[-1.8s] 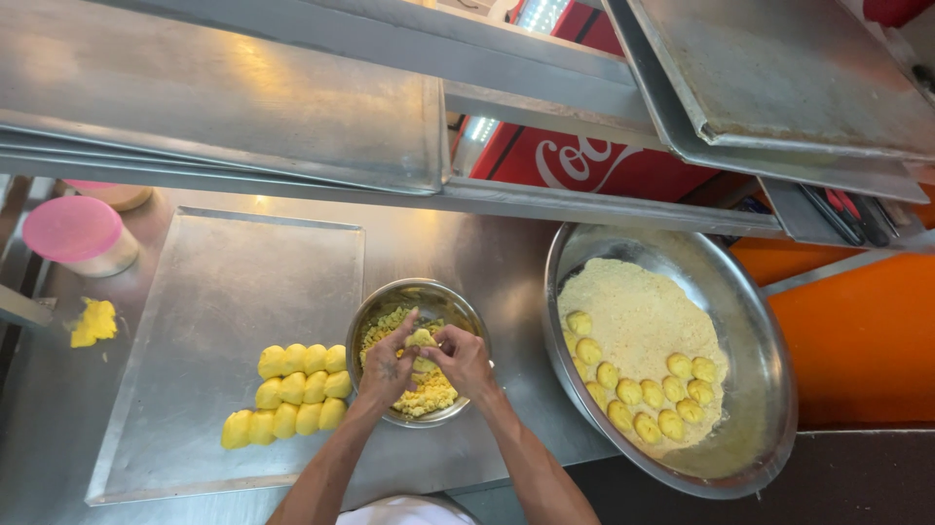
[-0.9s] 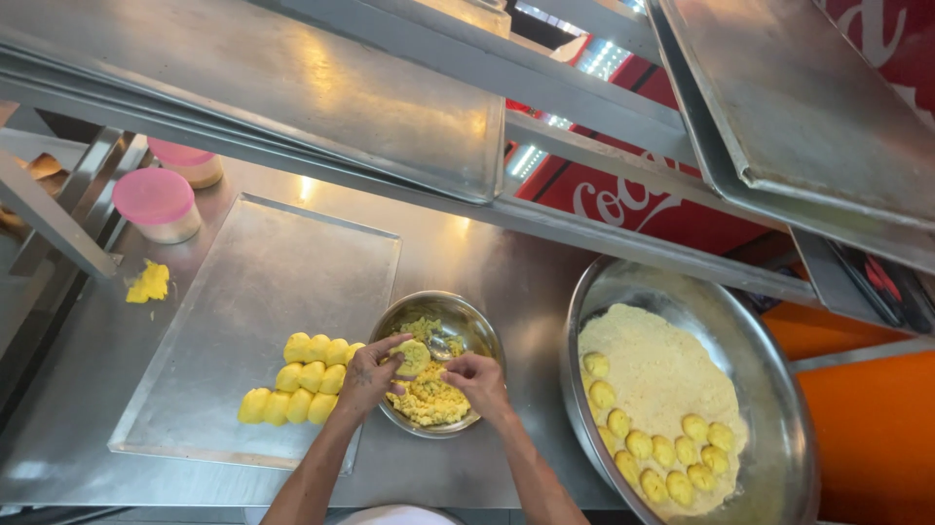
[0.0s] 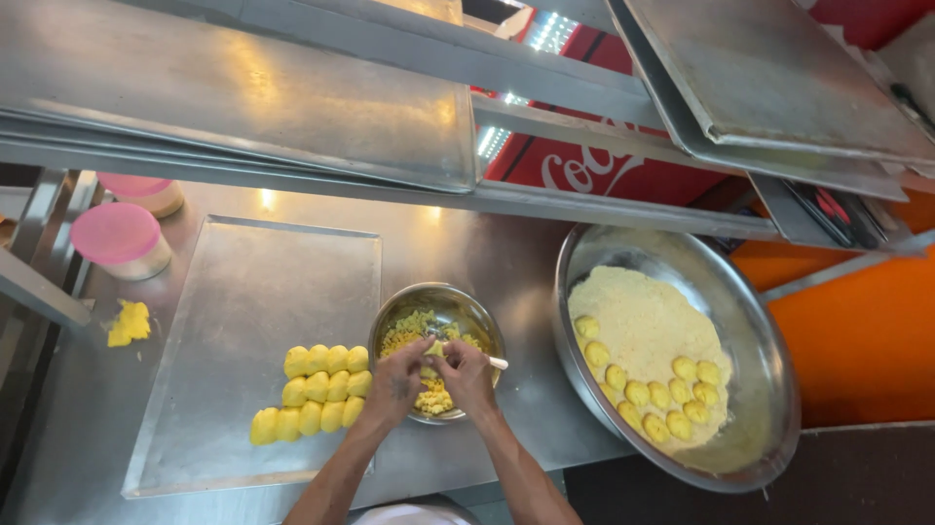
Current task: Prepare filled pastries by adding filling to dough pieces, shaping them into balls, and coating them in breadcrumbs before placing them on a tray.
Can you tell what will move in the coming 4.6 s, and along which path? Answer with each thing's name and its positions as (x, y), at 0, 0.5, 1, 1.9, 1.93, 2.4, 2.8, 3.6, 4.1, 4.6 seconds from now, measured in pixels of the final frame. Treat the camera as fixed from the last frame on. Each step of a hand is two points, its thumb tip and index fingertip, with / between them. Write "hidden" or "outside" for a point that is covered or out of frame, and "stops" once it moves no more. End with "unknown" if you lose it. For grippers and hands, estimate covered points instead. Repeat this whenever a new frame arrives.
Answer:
yellow dough piece: (434, 354) (473, 366) (598, 406) (522, 436) (521, 434) (516, 430) (538, 463) (610, 338) stops
left hand: (423, 369)/(434, 338) (473, 385)/(480, 366) (598, 417)/(603, 380) (515, 431)/(498, 423) (509, 434)/(496, 426) (443, 485)/(440, 471) (536, 475)/(530, 436) (486, 387)/(471, 372) (259, 445)/(242, 430) (282, 430)/(273, 415)
right hand: (426, 362)/(436, 360) (482, 386)/(482, 362) (596, 430)/(609, 403) (522, 423)/(539, 411) (523, 418)/(537, 405) (523, 374)/(516, 368) (545, 457)/(555, 444) (611, 336)/(615, 329) (648, 313)/(652, 315) (541, 323)/(539, 314)

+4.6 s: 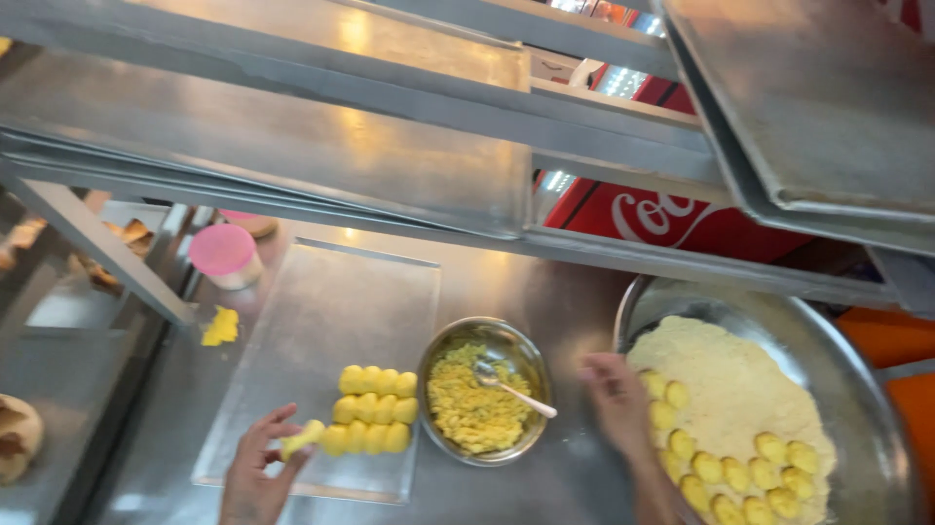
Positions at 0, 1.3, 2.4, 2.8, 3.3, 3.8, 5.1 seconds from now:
yellow dough piece: (301, 439) (398, 438) (437, 394) (485, 380) (472, 372) (463, 396) (476, 398)
metal spoon: (511, 389) (501, 386) (510, 393) (530, 397) (495, 400) (497, 393) (518, 418)
left hand: (313, 448)/(306, 433) (397, 447)/(400, 425) (444, 397)/(443, 386) (490, 385)/(495, 383) (479, 385)/(467, 359) (463, 407)/(469, 384) (475, 394)/(473, 372)
right hand: (583, 376)/(582, 366) (530, 399)/(526, 397) (536, 399)/(523, 401) (545, 417)/(539, 412) (498, 437)/(494, 409) (503, 389)/(496, 384) (476, 386)/(489, 392)

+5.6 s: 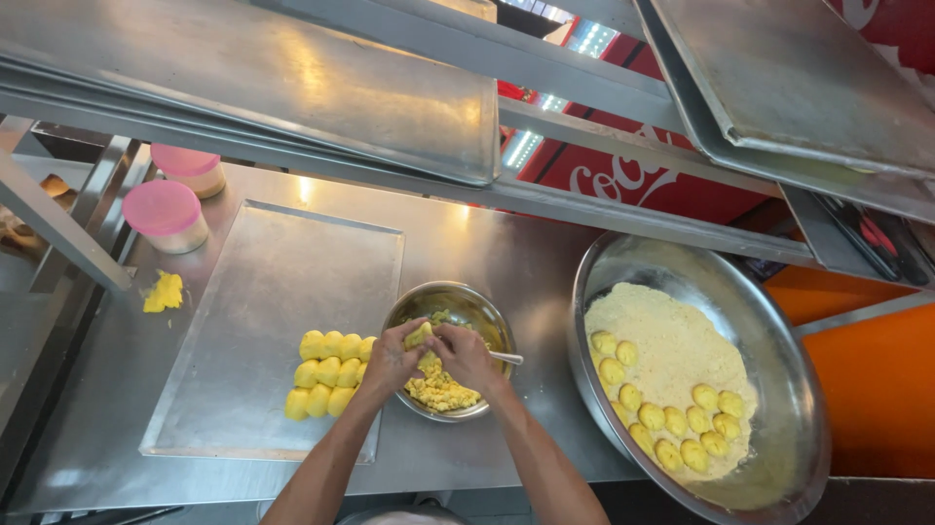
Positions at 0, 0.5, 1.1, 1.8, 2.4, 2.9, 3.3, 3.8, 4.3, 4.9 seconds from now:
yellow dough piece: (421, 338) (419, 350) (410, 360) (425, 370) (455, 364) (459, 352) (457, 366) (448, 364) (472, 348) (593, 399)
left hand: (428, 352)/(425, 316) (415, 350)/(416, 327) (404, 362)/(405, 339) (422, 368)/(417, 350) (451, 364)/(449, 344) (464, 366)/(461, 332) (453, 369)/(463, 346) (438, 378)/(450, 339) (467, 352)/(469, 339) (586, 427)/(592, 394)
right hand: (429, 339)/(433, 335) (452, 371)/(447, 345) (445, 402)/(436, 394) (463, 378)/(450, 364) (472, 352)/(468, 347) (459, 363)/(470, 355) (458, 357)/(464, 359) (450, 361)/(459, 363) (474, 352)/(473, 347) (589, 420)/(591, 406)

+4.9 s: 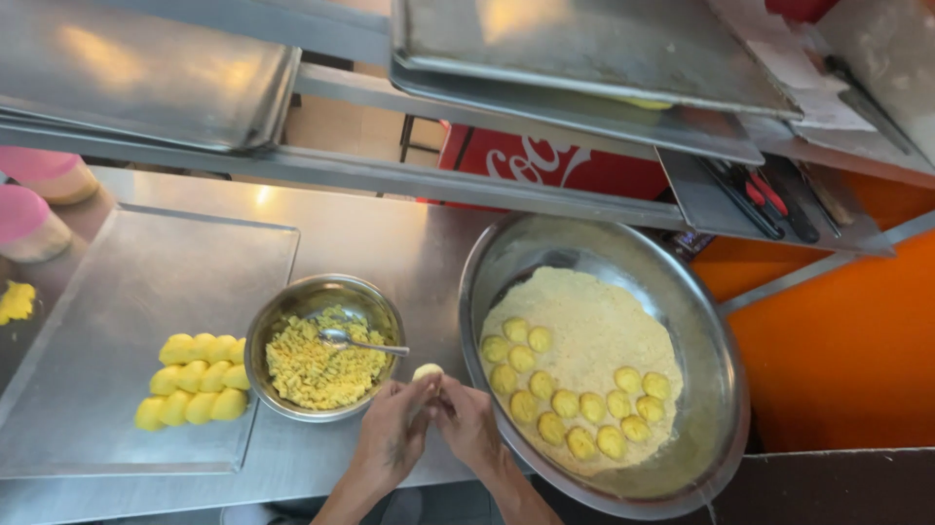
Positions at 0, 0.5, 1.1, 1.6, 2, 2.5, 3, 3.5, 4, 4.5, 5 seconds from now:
yellow dough piece: (427, 375) (417, 432) (399, 420) (413, 429) (404, 427) (406, 433) (553, 411) (610, 349) (559, 353) (535, 350) (535, 350)
yellow dough piece: (177, 349) (177, 349) (177, 349) (177, 349) (177, 349) (177, 349) (177, 349) (177, 349) (177, 349) (177, 349) (168, 303)
left hand: (428, 406)/(435, 371) (415, 436)/(417, 435) (349, 452)/(353, 443) (410, 422)/(412, 426) (391, 411)/(375, 424) (376, 467)/(383, 440) (558, 414)/(564, 391) (571, 337)/(561, 309) (250, 402)/(234, 391) (168, 348)/(169, 343) (171, 305)/(178, 300)
right hand: (426, 398)/(428, 383) (421, 428)/(427, 431) (418, 370)/(421, 372) (417, 420)/(422, 417) (418, 360)/(436, 348) (408, 447)/(413, 427) (560, 416)/(569, 404) (609, 356)/(614, 338) (565, 355)/(567, 348) (553, 343)/(571, 335) (367, 330)/(367, 314)

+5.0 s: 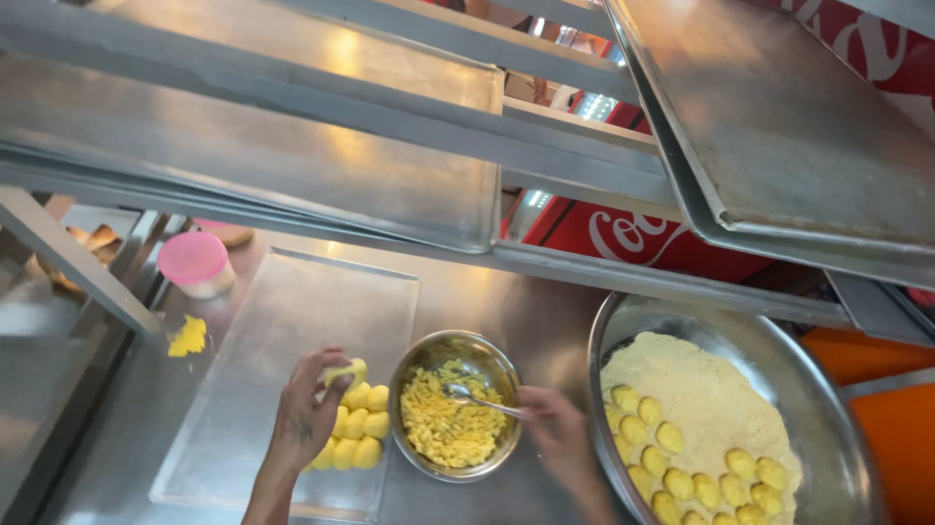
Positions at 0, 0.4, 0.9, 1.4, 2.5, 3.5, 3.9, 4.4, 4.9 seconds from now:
yellow dough piece: (345, 373) (402, 434) (413, 447) (383, 459) (403, 416) (440, 392) (455, 401) (449, 405) (454, 388)
metal spoon: (485, 403) (485, 403) (485, 403) (477, 403) (485, 422) (468, 413) (483, 407) (504, 405) (504, 405)
left hand: (351, 378)/(353, 371) (406, 429)/(405, 412) (404, 438)/(406, 436) (386, 467)/(374, 456) (409, 421)/(408, 408) (446, 403)/(443, 375) (453, 410)/(461, 385) (449, 417)/(460, 406) (449, 394)/(452, 362)
right hand: (525, 414)/(523, 396) (408, 440)/(408, 431) (416, 462)/(427, 440) (501, 408)/(502, 410) (508, 421)/(494, 429) (481, 457)/(477, 425) (490, 400)/(482, 395) (457, 414)/(470, 411) (455, 391)/(467, 386)

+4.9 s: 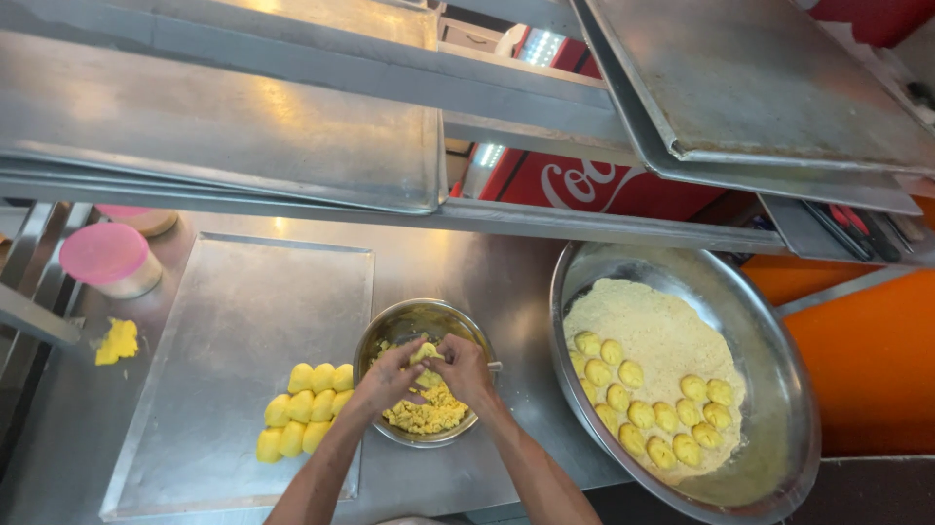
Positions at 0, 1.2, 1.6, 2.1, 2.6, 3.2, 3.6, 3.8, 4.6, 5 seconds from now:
yellow dough piece: (427, 359) (429, 378) (438, 382) (426, 377) (398, 366) (401, 379) (419, 391) (433, 380) (467, 382) (553, 432)
left hand: (422, 366)/(422, 333) (422, 385)/(430, 360) (424, 390)/(437, 362) (412, 381)/(428, 359) (399, 371)/(401, 346) (400, 385)/(400, 357) (422, 416)/(429, 373) (424, 403)/(437, 361) (465, 388)/(449, 350) (522, 459)/(517, 436)
right hand: (427, 362)/(440, 355) (444, 380)/(443, 361) (435, 384)/(451, 384) (420, 375)/(435, 380) (429, 398)/(427, 389) (416, 380)/(421, 378) (419, 391)/(434, 405) (434, 401)/(438, 369) (470, 399)/(471, 376) (552, 440)/(559, 445)

